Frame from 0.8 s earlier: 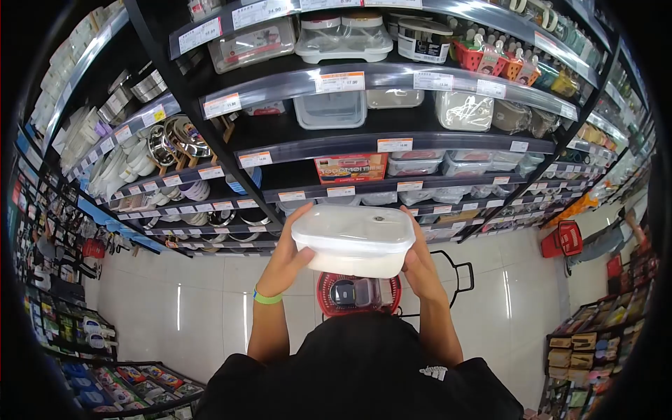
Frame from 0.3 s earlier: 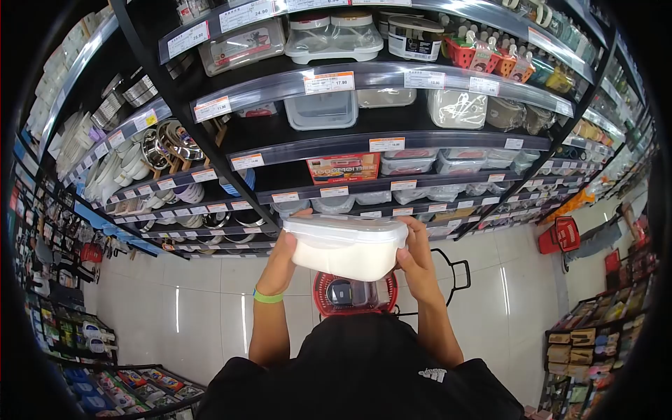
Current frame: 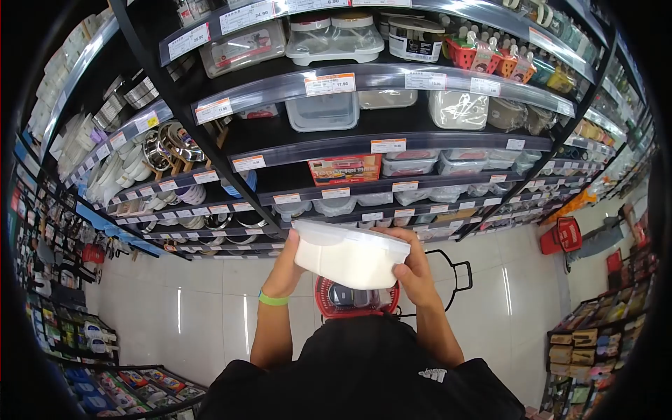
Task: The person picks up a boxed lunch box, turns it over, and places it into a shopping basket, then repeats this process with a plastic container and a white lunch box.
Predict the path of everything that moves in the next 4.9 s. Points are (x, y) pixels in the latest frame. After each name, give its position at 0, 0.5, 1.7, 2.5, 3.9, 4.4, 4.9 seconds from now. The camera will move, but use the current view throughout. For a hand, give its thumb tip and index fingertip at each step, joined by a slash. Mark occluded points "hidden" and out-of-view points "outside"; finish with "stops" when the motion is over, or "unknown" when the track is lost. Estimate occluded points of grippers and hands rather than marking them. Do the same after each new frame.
white lunch box with clear lid: (350, 253) (359, 249) (377, 280) (367, 262) (352, 262) (343, 244) (330, 247)
left hand: (291, 230)/(318, 224) (341, 284)/(319, 215) (366, 320)/(327, 252) (331, 263)/(323, 227) (317, 240)/(322, 216) (350, 261)/(301, 202) (329, 252)/(290, 203)
right hand: (394, 267)/(387, 231) (412, 254)/(401, 225) (407, 319)/(433, 244) (416, 258)/(414, 225) (397, 259)/(395, 230) (376, 285)/(398, 224) (350, 304)/(378, 230)

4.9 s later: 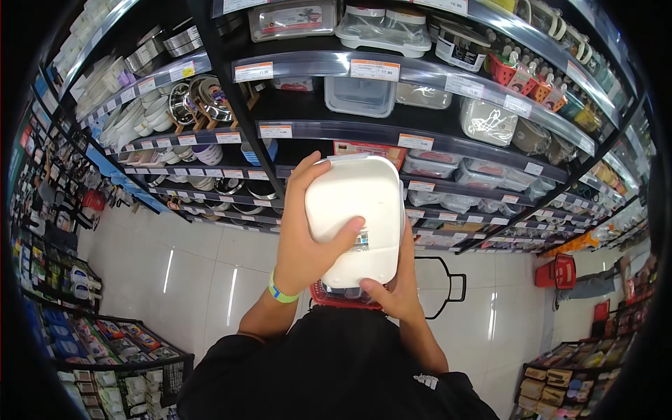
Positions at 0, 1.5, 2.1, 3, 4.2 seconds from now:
left hand: (357, 223)/(330, 166) (330, 210)/(314, 164) (328, 210)/(314, 165) (327, 215)/(309, 170) (352, 224)/(348, 174)
right hand: (362, 281)/(401, 214) (348, 273)/(389, 209) (347, 274)/(389, 211) (348, 277)/(387, 212) (363, 268)/(400, 209)

